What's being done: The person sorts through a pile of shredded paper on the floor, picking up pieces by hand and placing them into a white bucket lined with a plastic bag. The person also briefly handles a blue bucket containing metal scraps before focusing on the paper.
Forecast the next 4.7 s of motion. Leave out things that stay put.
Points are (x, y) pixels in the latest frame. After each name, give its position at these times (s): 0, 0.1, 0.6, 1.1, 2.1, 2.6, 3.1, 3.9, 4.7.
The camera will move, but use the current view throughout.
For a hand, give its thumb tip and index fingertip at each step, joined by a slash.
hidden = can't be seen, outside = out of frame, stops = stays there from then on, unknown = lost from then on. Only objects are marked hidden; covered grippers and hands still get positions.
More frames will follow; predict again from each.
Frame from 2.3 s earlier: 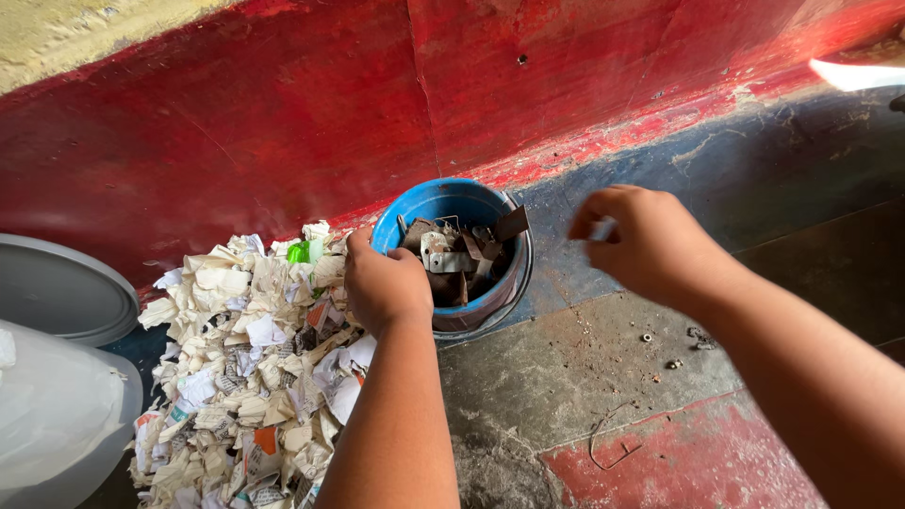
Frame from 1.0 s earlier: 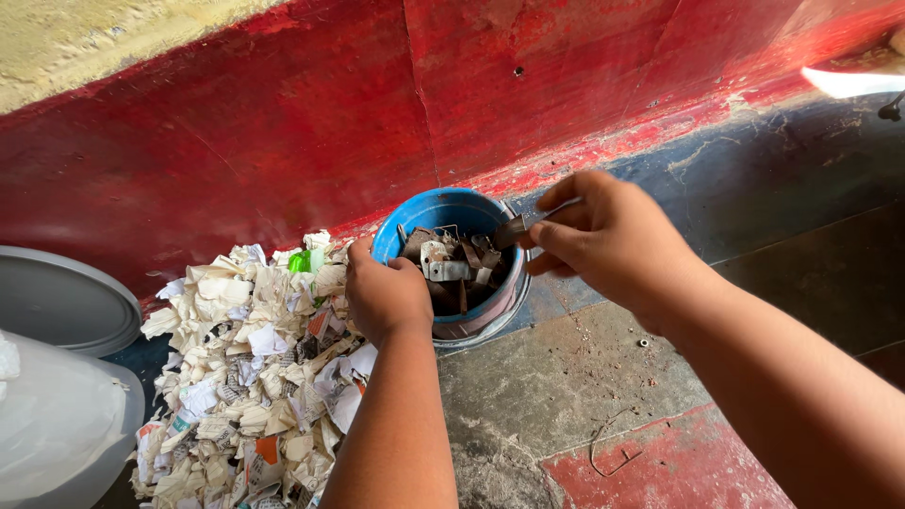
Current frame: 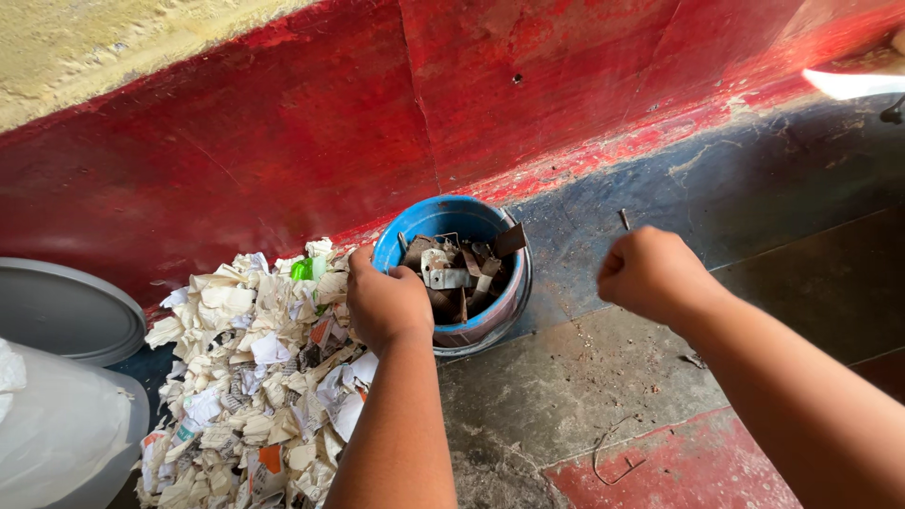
long rusty nail: hidden hidden hidden hidden (659, 291) (666, 369) stops
small metal screw: (624, 219) (624, 219) (624, 219) (624, 219) hidden hidden (668, 343) hidden hidden
right hand: (609, 287)/(612, 284) (593, 282)/(593, 272) (566, 250)/(550, 230) (651, 294)/(626, 252) (621, 260)/(622, 226) (665, 331)/(656, 327) (693, 351)/(681, 328) (560, 257)/(563, 245) (658, 351)/(663, 338)

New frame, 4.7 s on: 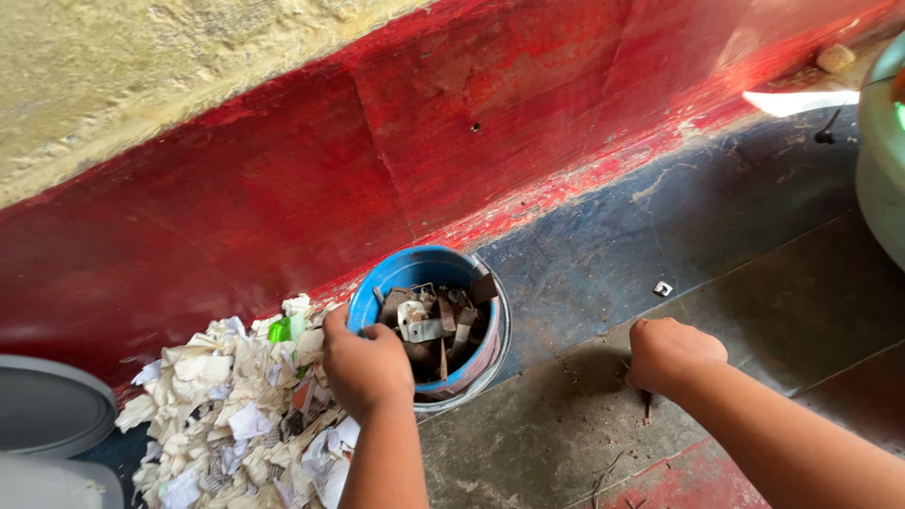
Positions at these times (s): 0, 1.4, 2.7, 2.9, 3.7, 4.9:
blue bucket of metal scraps: (427, 324) (428, 327) (429, 329) (426, 329) (418, 324) (450, 339)
long rusty nail: (648, 404) (648, 404) (517, 319) (495, 333) (489, 308) hidden
left hand: (366, 329)/(348, 313) (363, 325)/(344, 307) (367, 327)/(348, 309) (367, 327)/(347, 307) (366, 328)/(343, 309) (340, 349)/(337, 347)
right hand: (646, 373)/(650, 358) (613, 301)/(609, 293) (528, 298)/(532, 285) (502, 316)/(508, 305) (503, 314)/(506, 306) (718, 343)/(707, 335)

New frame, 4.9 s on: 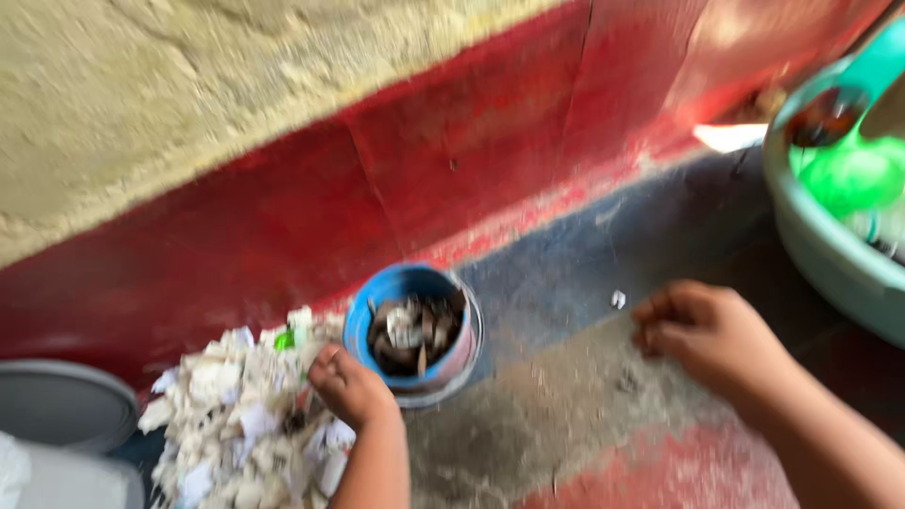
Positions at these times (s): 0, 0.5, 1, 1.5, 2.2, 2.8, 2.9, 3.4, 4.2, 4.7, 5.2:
blue bucket of metal scraps: (412, 332) (412, 332) (412, 332) (394, 321) (402, 326) (635, 144) (662, 144) (645, 144) stops
left hand: (333, 348)/(331, 347) (556, 452)/(538, 455) (498, 344)/(482, 354) (358, 349)/(326, 365) (348, 347)/(354, 347) (588, 184)/(582, 195) (607, 179)/(597, 192) (548, 258)/(535, 253) (118, 448)/(195, 408) (46, 463)/(110, 416) outside
right hand: (641, 323)/(634, 318) (593, 314)/(584, 306) (591, 317)/(584, 307) (612, 291)/(615, 287) (611, 284)/(609, 282) (675, 245)/(666, 240) (677, 243)/(671, 239) (625, 266)/(623, 259) (460, 455)/(460, 429) (254, 476)/(262, 461) outside/(67, 356)

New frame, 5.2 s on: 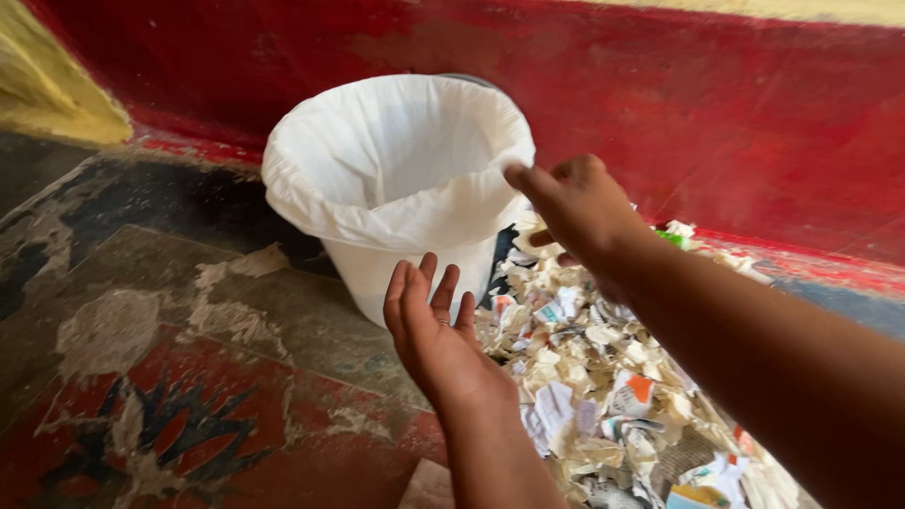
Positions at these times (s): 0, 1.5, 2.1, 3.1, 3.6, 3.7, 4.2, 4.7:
white bucket lined with a plastic bag: (400, 195) (770, 193) (842, 213) (820, 214) stops
white paper scrap: hidden hidden hidden hidden hidden hidden (601, 318) (849, 184)
left hand: (411, 272)/(403, 259) (414, 303)/(387, 297) (446, 296)/(418, 290) (493, 299)/(457, 290) (511, 307)/(478, 303) (518, 306)/(484, 299) (526, 300)/(491, 301) (520, 313)/(489, 306)
right hand: (509, 170)/(538, 190) (894, 271)/(884, 296) outside (766, 294)/(775, 274) (635, 309)/(657, 288) (625, 304)/(653, 287) (618, 320)/(606, 308) (858, 194)/(852, 180)

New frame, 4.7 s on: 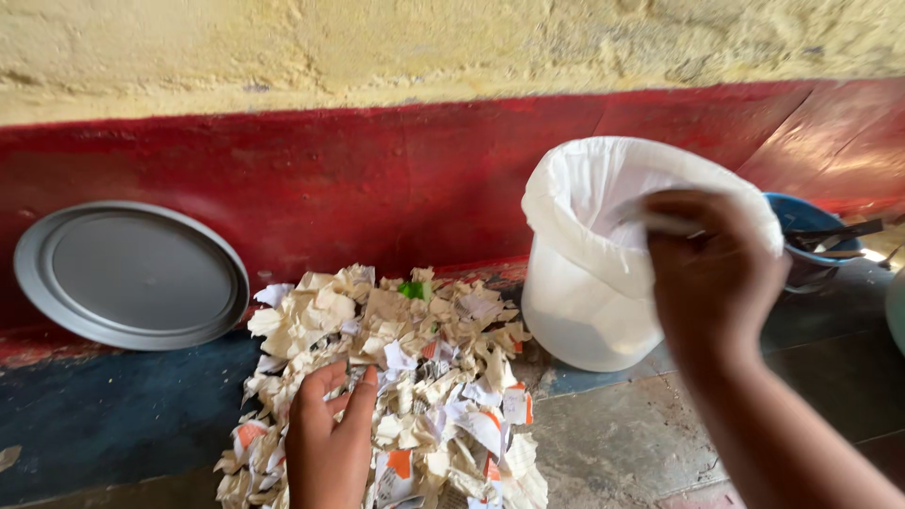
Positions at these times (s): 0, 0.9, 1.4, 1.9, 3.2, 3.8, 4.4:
cream paper scrap: hidden (502, 366) (588, 209) hidden hidden hidden hidden
blue and orange printed paper scrap: outside outside outside outside (713, 188) hidden hidden
right hand: (661, 228)/(655, 216) (496, 417)/(487, 382) (584, 294)/(593, 240) (559, 336)/(543, 323) (700, 226)/(709, 200) (511, 501)/(497, 449) (501, 482)/(494, 465)

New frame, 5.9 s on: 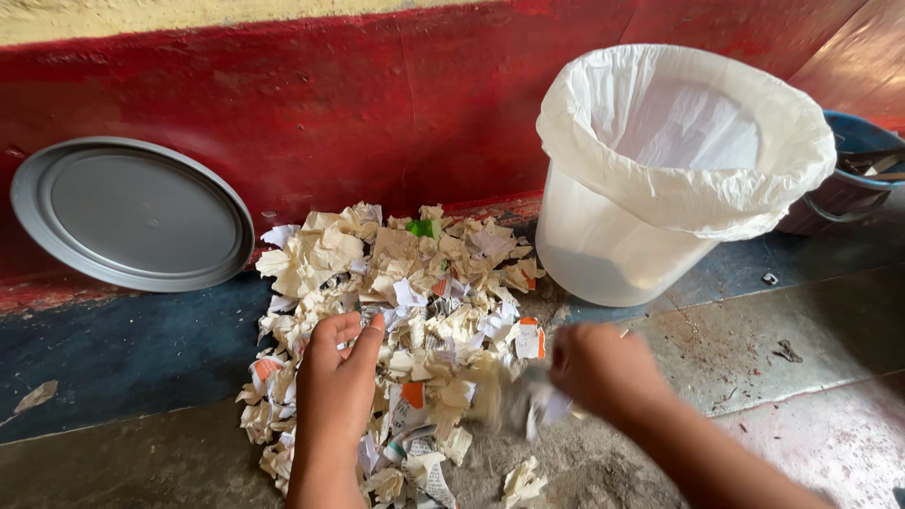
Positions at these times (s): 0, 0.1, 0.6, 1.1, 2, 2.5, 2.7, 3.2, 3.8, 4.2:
bunch of newspaper scraps: (520, 396) (546, 358) (618, 180) hidden hidden hidden hidden hidden hidden hidden
broad cream paper piece: hidden (574, 410) (485, 440) (485, 440) (532, 269) (705, 151) hidden hidden hidden hidden
crumpled cream paper scrap: (523, 482) (523, 482) (523, 482) (523, 482) (523, 482) (523, 482) (523, 482) outside (577, 253) (633, 164)
right hand: (553, 371)/(566, 375) (571, 333)/(583, 329) (686, 193)/(697, 196) (711, 179)/(726, 158) (574, 298)/(569, 290) (709, 195)/(766, 136) (613, 249)/(618, 232) outside/(508, 477) (613, 246)/(611, 235) (712, 172)/(702, 135)

